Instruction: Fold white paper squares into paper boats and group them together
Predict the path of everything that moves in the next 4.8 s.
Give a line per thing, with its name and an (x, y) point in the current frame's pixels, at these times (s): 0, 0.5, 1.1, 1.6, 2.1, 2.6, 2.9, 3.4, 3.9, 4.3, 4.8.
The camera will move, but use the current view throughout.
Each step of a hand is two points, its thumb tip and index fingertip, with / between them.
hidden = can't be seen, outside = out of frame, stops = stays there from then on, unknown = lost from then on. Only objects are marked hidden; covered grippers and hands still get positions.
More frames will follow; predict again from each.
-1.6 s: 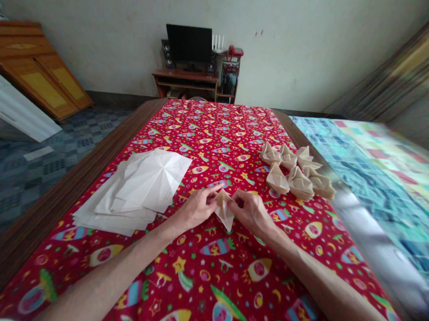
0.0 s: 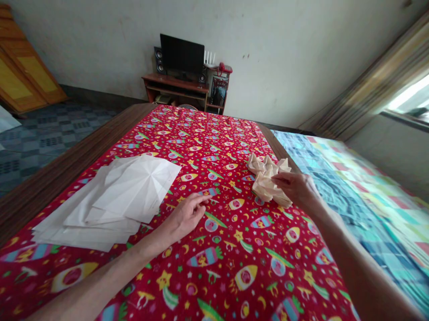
folded paper boat: (269, 185) hidden hidden (282, 190) stops
creased white paper square: (144, 183) (144, 183) (144, 183) (143, 182) (143, 183) (193, 201) (205, 208) (209, 213) (212, 205) stops
left hand: (205, 206)/(214, 198) (205, 206)/(214, 200) (203, 205)/(214, 201) (151, 220)/(157, 194) (122, 226)/(146, 215) (200, 233)/(202, 234) (213, 250)/(220, 234) (180, 227)/(196, 225) (190, 209)/(181, 221) (190, 209)/(185, 216) (189, 209)/(183, 215)
right hand: (276, 179)/(273, 181) (267, 183)/(265, 186) (269, 176)/(266, 179) (227, 220)/(224, 226) (228, 221)/(223, 224) (225, 228)/(219, 211) (227, 229)/(214, 223) (236, 230)/(223, 228) (230, 208)/(234, 219) stops

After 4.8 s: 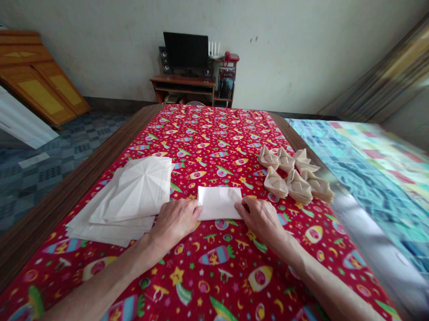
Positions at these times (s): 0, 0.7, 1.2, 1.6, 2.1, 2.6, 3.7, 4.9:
creased white paper square: (220, 203) (220, 202) (220, 202) (220, 202) (219, 200) (219, 204) (219, 200) (216, 219)
left hand: (199, 207)/(194, 213) (227, 228)/(236, 212) unknown
right hand: (238, 204)/(246, 214) (239, 203)/(245, 212) (239, 202)/(244, 211) (241, 203)/(245, 206) (228, 247)/(226, 215) (242, 244)/(235, 218) (220, 219)/(216, 216) (238, 229)/(227, 228)

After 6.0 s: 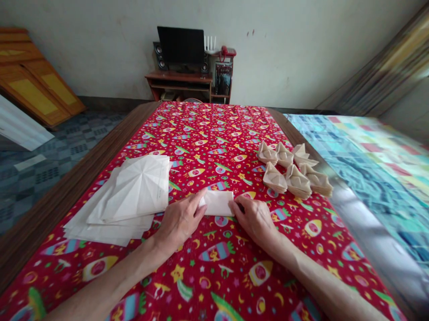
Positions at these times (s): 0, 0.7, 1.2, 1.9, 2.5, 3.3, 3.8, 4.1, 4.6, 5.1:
creased white paper square: (217, 203) (220, 203) (219, 201) (217, 201) (217, 203) (217, 201) (227, 187) (226, 196) (222, 199) (222, 199)
left hand: (202, 205)/(207, 189) (212, 211)/(221, 202) (219, 227)/(228, 210) (219, 226)/(226, 210) (198, 227)/(211, 213) (193, 219)/(200, 213) (189, 211)/(198, 204) (209, 216)/(221, 200) (213, 219)/(214, 221) (211, 210)/(207, 217)
right hand: (233, 202)/(237, 211) (232, 201)/(237, 210) (233, 201)/(238, 210) (224, 235)/(215, 213) (236, 239)/(228, 216) (231, 205)/(237, 206) (243, 195)/(244, 200) (233, 216)/(234, 220) (237, 224)/(233, 221) (238, 229)/(230, 218)

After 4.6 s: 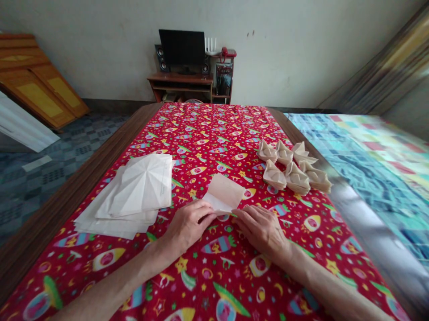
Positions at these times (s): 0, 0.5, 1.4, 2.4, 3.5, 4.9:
creased white paper square: (223, 195) (223, 195) (224, 195) (224, 195) (223, 195) (225, 206)
left hand: (214, 214)/(216, 217) (213, 206)/(209, 213) (213, 207)/(207, 214) (212, 206)/(207, 213) (201, 227)/(222, 212) (202, 213)/(219, 205)
right hand: (238, 219)/(234, 217) (239, 224)/(231, 213) (240, 225)/(229, 211) (239, 224)/(230, 211) (239, 223)/(230, 212) (236, 228)/(230, 226)

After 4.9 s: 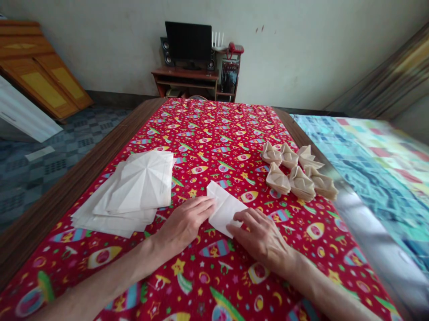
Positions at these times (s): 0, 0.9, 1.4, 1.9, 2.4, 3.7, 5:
creased white paper square: (225, 209) (220, 202) (220, 201) (220, 201) (222, 202) (224, 206) (226, 204)
left hand: (202, 214)/(219, 207) (193, 228)/(215, 217) (198, 229)/(216, 219) (201, 233)/(218, 220) (203, 234)/(217, 220) (219, 210)/(227, 187) (217, 197)/(220, 195)
right hand: (236, 232)/(229, 229) (227, 207)/(232, 214) (226, 207)/(233, 213) (226, 206)/(233, 213) (221, 243)/(212, 222) (239, 215)/(245, 214) (241, 196)/(237, 197)

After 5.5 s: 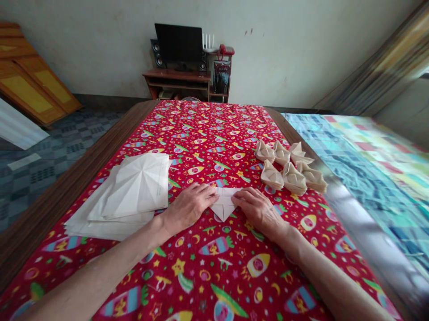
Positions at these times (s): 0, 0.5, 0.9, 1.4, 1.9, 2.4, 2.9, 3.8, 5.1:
creased white paper square: (223, 202) (224, 200) (223, 201) (223, 201) (223, 201) (225, 192) (223, 201) (222, 197) (223, 197)
left hand: (212, 203)/(220, 200) (229, 226)/(230, 200) (213, 221)/(221, 201) (199, 209)/(206, 200) (213, 200)/(211, 188) (210, 187)/(211, 189) (201, 204)/(209, 206) (204, 193)/(200, 201) (228, 225)/(233, 205)
right hand: (239, 204)/(230, 201) (234, 223)/(227, 201) (241, 225)/(234, 202) (246, 213)/(239, 202) (236, 201)/(237, 186) (242, 189)/(243, 194) (240, 207)/(236, 209) (240, 202)/(245, 210) (243, 202)/(244, 196)

